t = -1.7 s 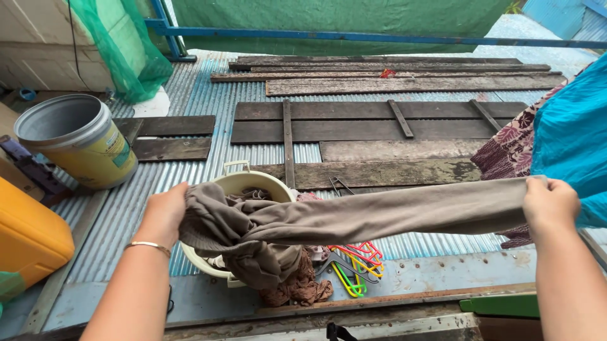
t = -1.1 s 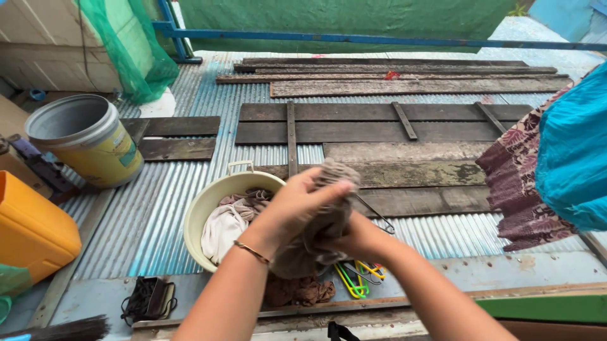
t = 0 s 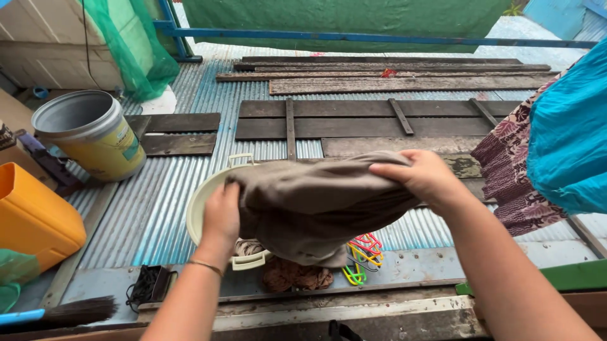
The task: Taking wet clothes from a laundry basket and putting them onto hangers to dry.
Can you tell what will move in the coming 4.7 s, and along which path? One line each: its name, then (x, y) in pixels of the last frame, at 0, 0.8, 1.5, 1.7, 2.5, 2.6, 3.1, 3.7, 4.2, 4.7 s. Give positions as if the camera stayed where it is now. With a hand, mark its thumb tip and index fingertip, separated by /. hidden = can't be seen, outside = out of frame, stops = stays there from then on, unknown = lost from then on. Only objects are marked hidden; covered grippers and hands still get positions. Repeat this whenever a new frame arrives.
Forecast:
taupe trousers: (313, 204) (305, 223) (316, 205) (320, 216) (328, 211) (333, 212) (311, 230) (339, 235) (354, 250) (388, 208)
left hand: (232, 184)/(242, 184) (294, 163)/(306, 164) (339, 221)/(320, 178) (333, 214)/(323, 194) (217, 156)/(243, 159) (229, 153)/(260, 162) (311, 195)/(306, 176) (360, 230)/(356, 195) (388, 232)/(394, 228) (304, 227)/(307, 181)
right hand: (375, 169)/(380, 168) (373, 198)/(382, 188) (331, 221)/(318, 217) (337, 218)/(326, 210) (414, 188)/(406, 190) (414, 192)/(410, 197) (368, 240)/(365, 242) (333, 220)/(327, 215) (348, 217)/(337, 214) (369, 196)/(348, 183)

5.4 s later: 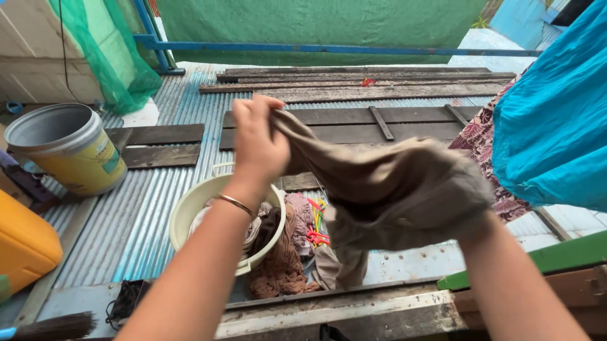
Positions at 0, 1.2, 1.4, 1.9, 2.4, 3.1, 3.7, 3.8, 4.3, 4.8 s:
taupe trousers: (394, 194) (351, 229) (344, 235) (338, 205) (340, 196) (354, 224) (344, 212) (344, 211) (354, 218) (357, 208)
left hand: (277, 132)/(277, 110) (414, 234)/(409, 231) (381, 215)/(367, 199) (341, 159)/(346, 178) (330, 156)/(329, 150) (355, 231)/(363, 207) (330, 177)/(321, 191) (330, 171)/(326, 184) (347, 178)/(338, 200) (342, 167)/(336, 177)
right hand: (422, 158)/(402, 159) (372, 204)/(351, 207) (364, 199)/(345, 199) (314, 169)/(313, 163) (325, 172)/(326, 169) (332, 215)/(330, 213) (349, 240)/(347, 237) (350, 239)/(349, 237) (355, 236)/(352, 233) (361, 227)/(357, 225)

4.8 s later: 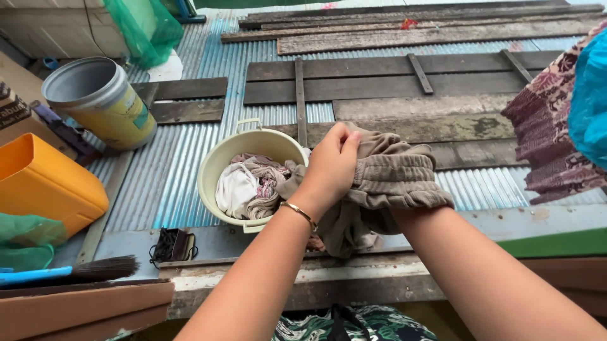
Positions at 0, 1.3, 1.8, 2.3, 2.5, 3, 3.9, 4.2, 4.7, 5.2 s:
taupe trousers: (375, 180) (394, 171) (385, 162) (398, 182) (402, 183) (406, 181) (350, 171) (345, 160) (348, 149) (343, 149)
left hand: (360, 135)/(353, 146) (408, 116)/(405, 138) (371, 111)/(358, 119) (401, 134)/(403, 149) (414, 139)/(414, 157) (422, 169)/(412, 155) (317, 118)/(325, 128) (290, 94)/(313, 107) (271, 88)/(293, 94) (256, 88)/(277, 96)
right hand: (379, 199)/(375, 197) (361, 171)/(357, 170) (362, 171)/(358, 172) (360, 173)/(355, 174) (361, 175)/(356, 176) (358, 180)/(352, 181) (381, 181)/(374, 183) (391, 187)/(383, 189) (398, 152)/(389, 156) (395, 147)/(386, 149)

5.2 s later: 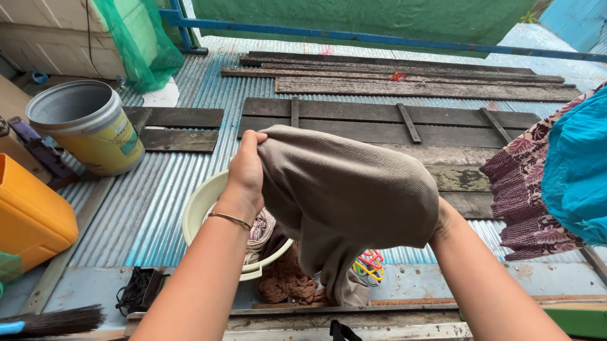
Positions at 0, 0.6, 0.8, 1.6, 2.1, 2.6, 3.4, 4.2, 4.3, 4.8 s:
taupe trousers: (341, 194) (331, 194) (331, 193) (312, 206) (289, 241) (308, 226) (337, 234) (322, 243) (322, 243) (341, 182)
left hand: (260, 132)/(279, 140) (229, 135)/(250, 139) (212, 136)/(235, 138) (153, 138)/(174, 139) (227, 150)/(242, 160) (323, 179)/(326, 174) (295, 185)/(295, 178) (338, 186)/(335, 178) (345, 187)/(337, 177) (274, 197)/(281, 189)
right hand: (391, 193)/(382, 194) (398, 184)/(386, 183) (416, 168)/(394, 173) (453, 178)/(436, 183) (429, 168)/(434, 167) (323, 212)/(328, 176) (346, 182)/(361, 198) (330, 203)/(334, 174) (329, 204)/(325, 183) (391, 121)/(385, 117)

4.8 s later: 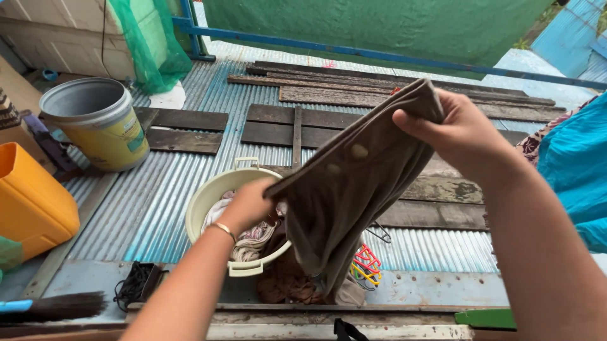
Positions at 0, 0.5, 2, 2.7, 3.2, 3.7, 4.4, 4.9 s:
taupe trousers: (346, 180) (335, 184) (328, 204) (329, 227) (324, 229) (326, 224) (326, 223) (323, 234)
left hand: (280, 196)/(287, 189) (346, 114)/(359, 88) (287, 202)/(276, 144) (318, 248)/(308, 218) (315, 249)/(312, 223) (264, 210)/(264, 206) (260, 181)/(256, 187) (263, 198)/(259, 204)
right hand: (395, 121)/(388, 118) (354, 172)/(353, 123) (362, 202)/(361, 178) (354, 203)/(355, 195) (351, 216)/(350, 204) (400, 190)/(396, 193) (400, 198)/(399, 204) (387, 213)/(387, 220)

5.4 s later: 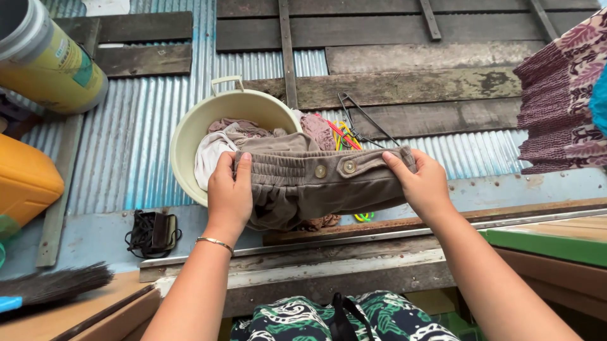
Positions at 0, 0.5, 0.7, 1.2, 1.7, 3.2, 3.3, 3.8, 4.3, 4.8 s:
taupe trousers: (313, 182) (306, 165) (305, 159) (292, 147) (284, 140) (279, 131) (278, 131) (274, 133) (275, 141) (280, 156)
red plastic hanger: (341, 135) (341, 135) (341, 135) (341, 135) (341, 135) (340, 138) (341, 136) (367, 138) (376, 120) (377, 118)
left hand: (246, 155)/(245, 164) (250, 140)/(245, 148) (252, 137)/(246, 144) (307, 148)/(294, 138) (306, 154)/(300, 150) (304, 136)/(295, 136) (305, 136)/(296, 135) (299, 142)/(290, 141) (301, 146)/(291, 142) (307, 153)/(293, 147)
right hand: (388, 156)/(389, 160) (376, 140)/(378, 144) (371, 137)/(372, 141) (332, 141)/(333, 139) (331, 158)/(334, 145) (352, 157)/(357, 155) (353, 156)/(358, 154) (389, 165)/(393, 166) (413, 151)/(407, 169) (393, 166)/(389, 182)

